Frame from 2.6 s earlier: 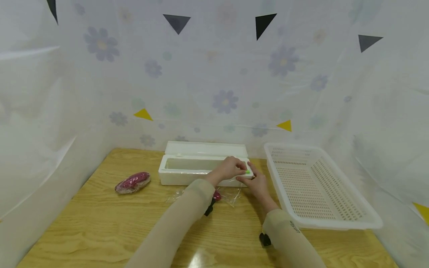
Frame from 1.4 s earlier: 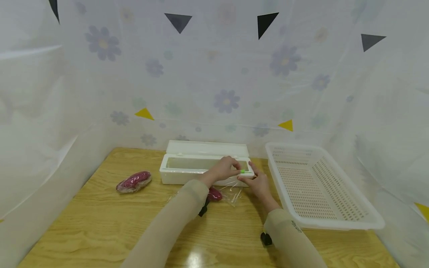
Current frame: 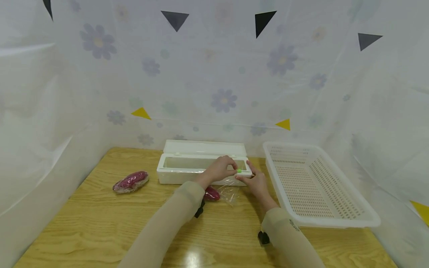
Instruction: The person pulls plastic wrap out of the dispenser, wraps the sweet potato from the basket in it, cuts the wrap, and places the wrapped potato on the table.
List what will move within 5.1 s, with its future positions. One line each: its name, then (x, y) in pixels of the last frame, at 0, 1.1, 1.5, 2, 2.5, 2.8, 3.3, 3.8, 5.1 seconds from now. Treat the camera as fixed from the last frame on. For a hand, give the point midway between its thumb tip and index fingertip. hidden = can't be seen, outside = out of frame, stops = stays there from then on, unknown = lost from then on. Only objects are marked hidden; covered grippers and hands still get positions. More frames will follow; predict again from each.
green slide cutter: (239, 170) (241, 170) (242, 170) (242, 170) (240, 170) (240, 170) (224, 170) (218, 170) (199, 170)
left hand: (239, 171) (242, 169) (243, 170) (243, 170) (242, 171) (241, 171) (227, 169) (220, 170) (202, 170)

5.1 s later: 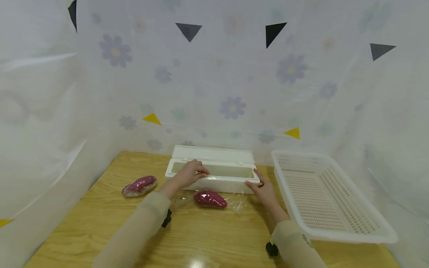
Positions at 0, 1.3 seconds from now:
green slide cutter: (206, 176) (184, 174)
left hand: (210, 176) (188, 174)

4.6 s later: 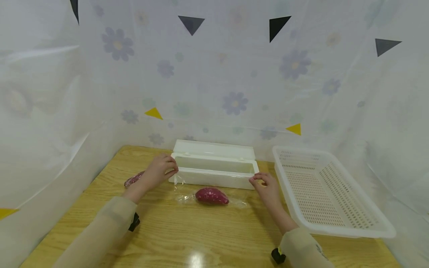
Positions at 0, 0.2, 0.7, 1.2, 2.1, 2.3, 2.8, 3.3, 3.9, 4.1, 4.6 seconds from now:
purple sweet potato: (212, 196) (212, 196) (212, 196) (212, 196) (212, 196) (212, 196) (217, 210) (216, 208) (216, 204) stops
sheet of clear plastic wrap: hidden (212, 189) (213, 192) (213, 201) (216, 211) (217, 213) (219, 215) (218, 218) (218, 212) stops

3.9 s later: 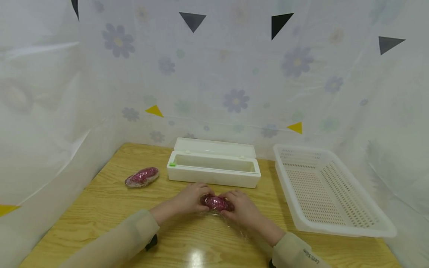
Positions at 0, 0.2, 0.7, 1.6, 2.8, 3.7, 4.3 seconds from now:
left hand: (214, 203) (213, 202) (213, 202) (216, 210) (194, 209) (212, 202) (212, 202)

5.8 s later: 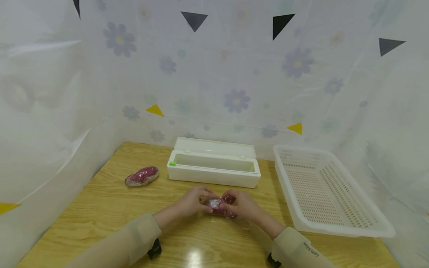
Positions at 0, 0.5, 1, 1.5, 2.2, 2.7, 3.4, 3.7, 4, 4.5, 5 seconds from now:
right hand: (222, 202) (220, 203) (228, 199) (240, 207) (246, 206) (234, 201) (230, 205) (226, 207) stops

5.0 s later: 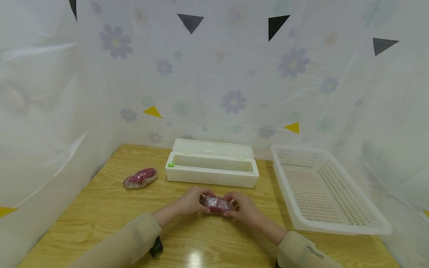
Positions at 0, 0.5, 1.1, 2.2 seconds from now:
purple sweet potato: (217, 205) (215, 209) (206, 204) (155, 187)
sheet of clear plastic wrap: (217, 205) (215, 209) (206, 204) (155, 187)
left hand: (215, 204) (217, 202) (211, 199) (159, 186)
right hand: (225, 207) (223, 209) (226, 200) (249, 193)

